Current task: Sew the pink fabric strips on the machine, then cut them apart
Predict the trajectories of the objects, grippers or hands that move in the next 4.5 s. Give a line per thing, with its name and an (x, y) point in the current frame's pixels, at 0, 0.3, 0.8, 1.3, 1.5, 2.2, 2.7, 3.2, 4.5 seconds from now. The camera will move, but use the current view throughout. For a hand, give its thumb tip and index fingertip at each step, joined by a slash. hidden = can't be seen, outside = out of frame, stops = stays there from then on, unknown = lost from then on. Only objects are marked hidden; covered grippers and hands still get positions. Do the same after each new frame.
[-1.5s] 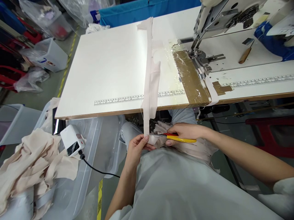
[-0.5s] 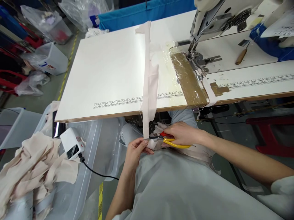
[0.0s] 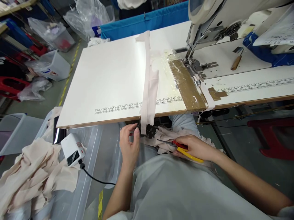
red and yellow handled scissors: (179, 149) (190, 154) (196, 150) (201, 140) (192, 140) (195, 145) (189, 147) (187, 147) (189, 141)
chain of sewn pink fabric strips: (149, 86) (151, 89) (134, 94) (143, 92) (140, 94) (136, 94) (136, 94) (137, 94) (134, 99)
left hand: (139, 130)/(138, 126) (143, 127)/(143, 129) (142, 155)/(145, 154) (189, 135)/(184, 140) (184, 135)/(177, 137) (174, 136)/(170, 141) (172, 136)/(169, 142) (173, 138)/(168, 144) (141, 129)/(138, 131)
right hand: (172, 152)/(184, 151) (180, 156)/(195, 156) (187, 148)/(189, 150) (188, 139)/(189, 136) (183, 138)/(186, 138) (187, 149)/(199, 149) (183, 150)/(195, 151) (182, 150)/(193, 151) (180, 147)/(184, 144)

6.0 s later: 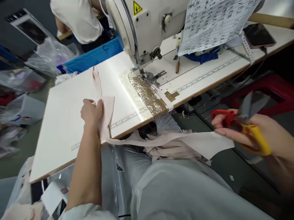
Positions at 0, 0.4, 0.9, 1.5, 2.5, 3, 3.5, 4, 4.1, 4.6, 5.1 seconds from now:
red and yellow handled scissors: (243, 125) (291, 127) (231, 138) (167, 151) (160, 152) (171, 152) (173, 149) (168, 150) (166, 150) (166, 152) (166, 154)
chain of sewn pink fabric strips: (106, 122) (106, 121) (124, 110) (124, 109) (125, 109) (128, 108) (99, 122) stops
left hand: (101, 102)/(98, 103) (99, 101)/(98, 104) (138, 154)/(139, 156) (141, 155)/(145, 160) (143, 156)/(146, 162) (132, 142)/(135, 144) (137, 169)/(138, 161) (144, 154)/(147, 156) (143, 153)/(147, 155) (143, 153)/(147, 158) (144, 154)/(147, 158)
right hand: (215, 130)/(216, 129) (255, 129)/(257, 127) (209, 140)/(223, 140) (161, 159)/(172, 150) (157, 157)/(165, 151) (164, 156)/(176, 151) (164, 154)/(177, 149) (160, 157)/(171, 152) (160, 157)/(170, 151) (160, 161)/(171, 153) (161, 161)/(171, 154)

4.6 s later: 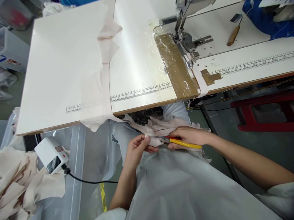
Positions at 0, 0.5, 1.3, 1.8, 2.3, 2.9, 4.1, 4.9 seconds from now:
red and yellow handled scissors: (175, 141) (173, 142) (176, 139) hidden hidden (169, 139) (172, 141) (187, 139)
chain of sewn pink fabric strips: (101, 89) (101, 88) (98, 85) (101, 107) (123, 82) (122, 85) (122, 80) (105, 73)
left hand: (151, 137)/(151, 141) (151, 138)/(152, 142) (142, 121)/(139, 119) (99, 70)/(100, 77) (146, 139)/(147, 142) (143, 140)/(146, 143) (133, 124)/(131, 121) (155, 137)/(155, 139)
right hand: (167, 148)/(180, 143) (165, 147)/(178, 144) (164, 139)/(171, 140) unknown

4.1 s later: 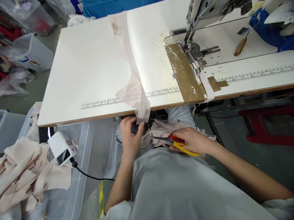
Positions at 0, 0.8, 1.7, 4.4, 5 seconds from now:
red and yellow handled scissors: (177, 143) (192, 142) (183, 141) (230, 148) (174, 136)
chain of sewn pink fabric strips: (133, 82) (121, 76) (125, 77) (132, 85) (133, 84)
left hand: (141, 124)/(138, 121) (161, 137)/(160, 139) (160, 136)/(159, 140) (152, 139)/(152, 142) (148, 137)/(150, 140)
right hand: (169, 145)/(182, 144) (180, 145)/(195, 143) (175, 147)/(188, 143) (215, 146)/(219, 150) (166, 144)/(178, 137)

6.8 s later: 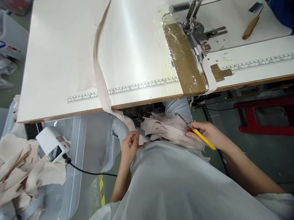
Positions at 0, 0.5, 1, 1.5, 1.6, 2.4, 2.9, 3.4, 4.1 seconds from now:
red and yellow handled scissors: (197, 132) (183, 135) (178, 137) (174, 137) (173, 136) (185, 136) outside (280, 160) (177, 134)
chain of sewn pink fabric strips: (100, 79) (102, 76) (101, 79) (101, 81) (101, 80) (89, 60) (110, 65) (136, 83) (148, 76)
left hand: (139, 134)/(140, 133) (155, 132)/(153, 137) (153, 130)/(152, 136) (152, 131)/(149, 136) (153, 131)/(150, 137) (127, 92)/(124, 91) unknown
right hand: (183, 135)/(195, 136) (172, 140)/(183, 139) (169, 143)/(182, 139) (166, 141)/(180, 139) (166, 140)/(178, 138) (173, 133)/(178, 138) outside/(268, 141) (267, 153)/(275, 161) (167, 141)/(181, 135)

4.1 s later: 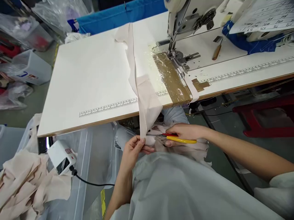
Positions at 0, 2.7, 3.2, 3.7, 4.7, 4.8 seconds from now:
red and yellow handled scissors: (173, 137) hidden (189, 141) (195, 141) (189, 138) (187, 137)
chain of sewn pink fabric strips: (143, 92) hidden (127, 91) (122, 93) (110, 97) (110, 98)
right hand: (165, 145)/(177, 139) (184, 139)/(196, 139) (180, 143)/(188, 143) (185, 141)/(195, 142) (181, 141)/(192, 139) (180, 142)/(191, 139)

